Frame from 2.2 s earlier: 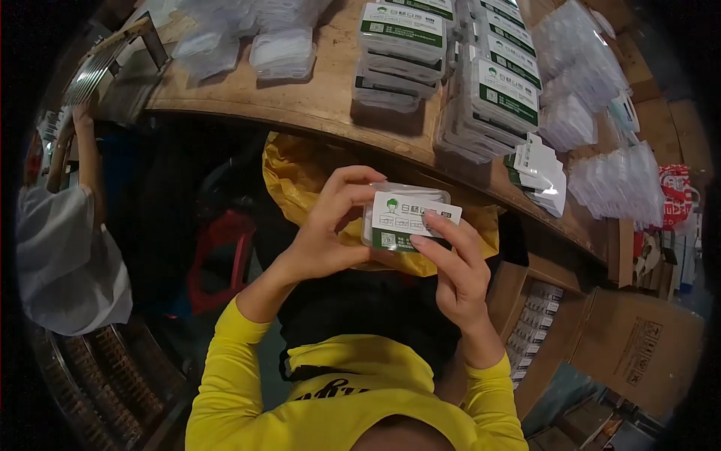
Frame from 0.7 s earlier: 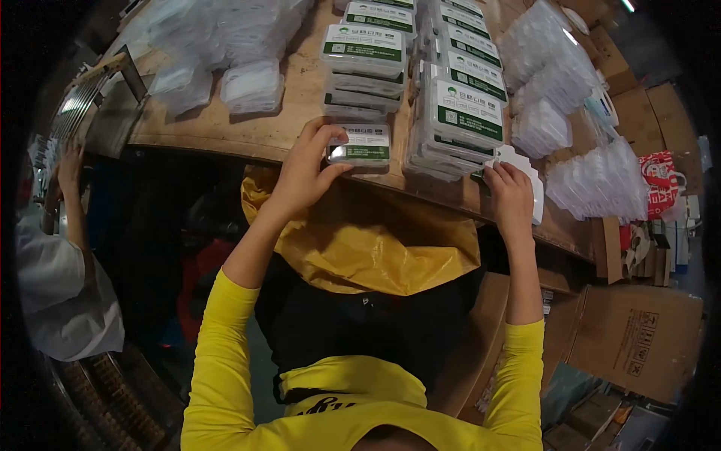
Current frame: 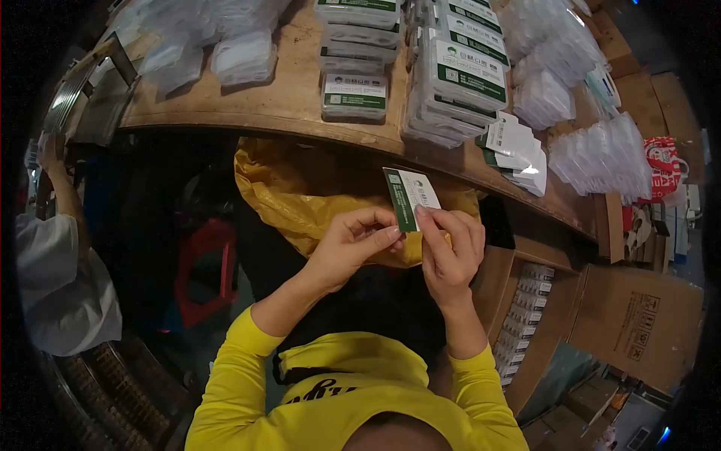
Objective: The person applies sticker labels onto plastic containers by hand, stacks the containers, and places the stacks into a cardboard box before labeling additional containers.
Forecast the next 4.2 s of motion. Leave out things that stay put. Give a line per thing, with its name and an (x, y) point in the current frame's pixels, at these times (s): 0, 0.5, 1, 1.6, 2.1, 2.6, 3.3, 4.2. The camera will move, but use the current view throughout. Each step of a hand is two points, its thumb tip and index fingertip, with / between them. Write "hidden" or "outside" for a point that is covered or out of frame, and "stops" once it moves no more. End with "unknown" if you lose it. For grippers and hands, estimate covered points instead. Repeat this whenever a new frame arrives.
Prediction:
clear plastic container: (243, 54) (243, 54) (243, 54) (241, 57) (320, 174) (385, 214) (360, 112) (351, 82)
green and white sticker label: (411, 198) (397, 197) (360, 195) (397, 195) (392, 197) (389, 216) (362, 111) (350, 81)
left hand: (396, 233)/(403, 230) (378, 232)/(384, 228) (381, 236)/(383, 227) (239, 75)/(226, 50) (306, 207)/(293, 175) (370, 256)/(350, 178) (342, 143)/(334, 109) (414, 231)/(423, 227)
right hand: (427, 230)/(421, 210) (415, 228)/(406, 207) (396, 233)/(395, 221) (426, 214)/(425, 197) (414, 224)/(403, 207) (418, 248)/(388, 232) (432, 212)/(446, 177) (478, 207)/(477, 191)

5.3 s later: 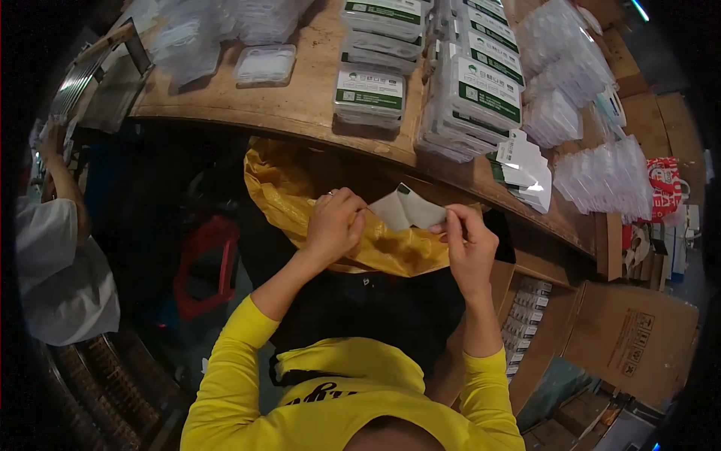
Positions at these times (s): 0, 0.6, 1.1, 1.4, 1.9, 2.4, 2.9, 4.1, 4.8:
clear plastic container: (266, 65) (262, 70) (387, 225) (407, 231) (406, 229) (373, 79) stops
green and white sticker label: (421, 209) (421, 215) (399, 229) (411, 233) (409, 231) (374, 76) stops
green and white sticker label: hidden hidden hidden hidden hidden (514, 147) (514, 150) (403, 207) (425, 195)
left hand: (362, 213)/(361, 211) (255, 87)/(248, 51) (374, 268)/(367, 209) (395, 274)/(382, 188) (391, 269)/(382, 197) (355, 99)/(351, 67) (388, 208)/(391, 187) (418, 243)/(422, 236) (322, 182)/(324, 171)
right hand: (449, 216)/(445, 210) (442, 234)/(437, 223) (422, 260)/(403, 244) (430, 264)/(412, 248) (426, 263)/(406, 243) (501, 180)/(509, 161) (506, 175)/(505, 163) (431, 244)/(436, 235) (444, 225)/(445, 210)

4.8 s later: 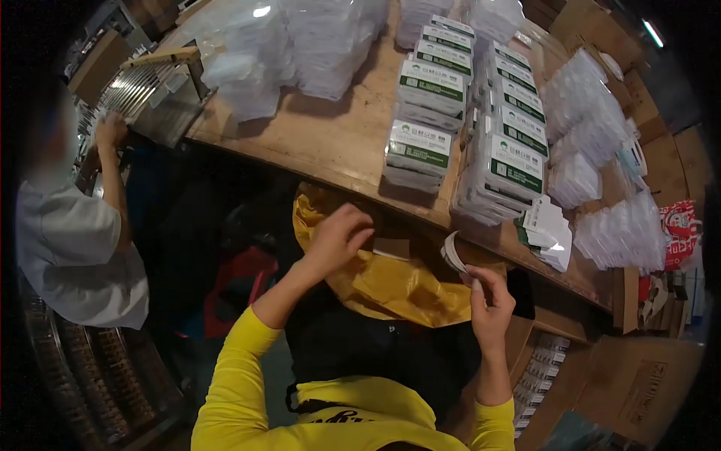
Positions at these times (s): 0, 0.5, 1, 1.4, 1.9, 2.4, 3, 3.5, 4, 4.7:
clear plastic container: hidden outside (384, 213) (445, 282) (442, 281) (426, 171) (426, 133) stops
green and white sticker label: (455, 255) (430, 290) (463, 276) (448, 284) (446, 283) (427, 170) (426, 132) stops
green and white sticker label: hidden hidden hidden hidden hidden (538, 218) (538, 214) (473, 274) (436, 269) hidden
left hand: (366, 235)/(368, 225) outside (374, 250)/(370, 203) (428, 315)/(432, 248) (427, 319)/(426, 244) (417, 208)/(410, 168) (432, 265)/(439, 249) (448, 293)/(454, 292) (407, 262)/(411, 260) (347, 284)/(348, 279)
right hand: (470, 282)/(471, 269) (446, 295)/(443, 291) (477, 306)/(478, 291) (459, 311)/(448, 297) (455, 312)/(447, 296) (487, 273)/(500, 247) (531, 237)/(531, 223) (481, 299)/(480, 282) (463, 286)/(467, 274) (415, 245)/(415, 242)

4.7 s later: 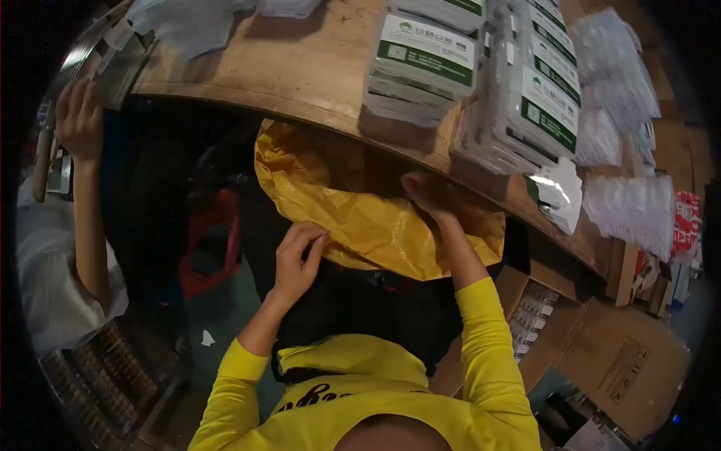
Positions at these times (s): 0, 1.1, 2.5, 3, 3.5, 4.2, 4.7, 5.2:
clear plastic container: hidden hidden hidden hidden hidden (337, 75) (426, 259) (420, 257)
green and white sticker label: hidden hidden (359, 285) (405, 222) (413, 240) (478, 259) (430, 268) (426, 263)
left hand: (322, 239)/(324, 234) (286, 250)/(279, 236) (359, 292)/(359, 288) (322, 215)/(319, 211) unknown
right hand: (403, 184)/(403, 181) (359, 167)/(348, 157) (368, 290)/(368, 279) (437, 234)/(433, 225) (431, 253)/(425, 250) (492, 299)/(492, 287) (457, 304)/(430, 299) (440, 299)/(423, 292)

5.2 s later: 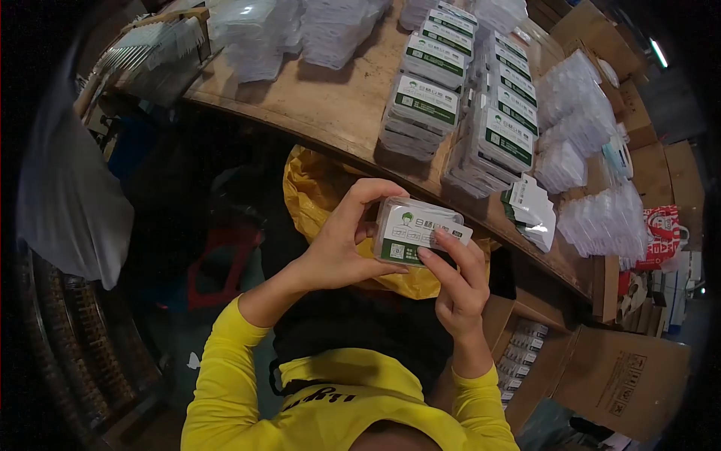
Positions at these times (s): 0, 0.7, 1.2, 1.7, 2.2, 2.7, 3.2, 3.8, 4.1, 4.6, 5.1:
clear plastic container: (418, 232) (431, 89) (429, 93) (427, 97) (427, 97) (427, 97) (421, 131) (445, 178) (456, 198) (456, 206) (448, 156)
green and white sticker label: (422, 237) (431, 88) (429, 92) (427, 96) (427, 96) (427, 96) (421, 131) (445, 178) (456, 198) (456, 206) (448, 156)
row of stacked labeled containers: (437, 59) (437, 59) (437, 59) (437, 59) (437, 59) (432, 76) (424, 81) (421, 95) (416, 109) (385, 123) (362, 103)
left hand: (403, 271)/(398, 189) (420, 112)/(422, 85) (476, 79)/(466, 52) (481, 11)/outside outside/(456, 0) (410, 11)/(431, 28) (394, 10)/(417, 19) (379, 31)/(405, 44) (359, 41)/(383, 49) (303, 74)/(324, 72) (255, 72)/(281, 72)
right hand: (434, 268)/(421, 250) (438, 257)/(459, 221) (485, 106)/(501, 87) (497, 37)/(509, 31) (507, 34)/(515, 27) (425, 173)/(410, 169) (424, 181)/(417, 173) (457, 201)/(441, 185) (468, 209)/(450, 194) (470, 203)/(448, 195) (461, 163)/(441, 165)

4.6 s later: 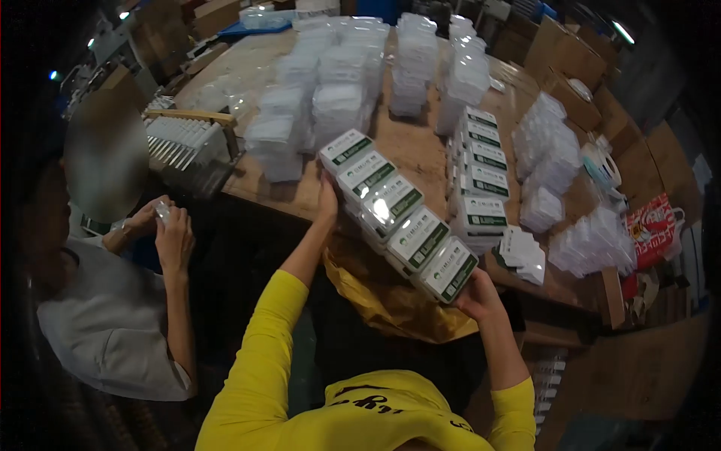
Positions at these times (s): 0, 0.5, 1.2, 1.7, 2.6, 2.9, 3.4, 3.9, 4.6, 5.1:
clear plastic container: (449, 269) (435, 238) (439, 237) (417, 228) (548, 430) (536, 439) (514, 418) (516, 415) (522, 411) hidden
green and white sticker label: (449, 269) (435, 238) (439, 237) (417, 228) (548, 430) (536, 439) (514, 418) (516, 415) (522, 411) hidden
row of stacked labeled containers: (391, 209) (369, 198) (371, 204) (363, 203) (528, 385) (537, 406) (520, 387) (523, 383) (534, 388) (534, 388)
left hand: (321, 173)/(337, 167) (284, 176)/(303, 173) (282, 157)/(295, 159) (264, 135)/(278, 140) (521, 317)/(517, 318) (565, 357)/(557, 360) (529, 336)/(525, 334) (525, 345)/(529, 350) (529, 350)/(531, 361) (529, 331)/(532, 344)
right hand: (463, 263)/(446, 260) (450, 236)/(435, 240) (452, 225)/(437, 220) (453, 224)/(435, 229) (546, 420)/(542, 410) (527, 439)/(529, 431) (514, 420)/(514, 414) (509, 418)/(511, 412) (518, 411)/(518, 403) (538, 390)/(535, 382)

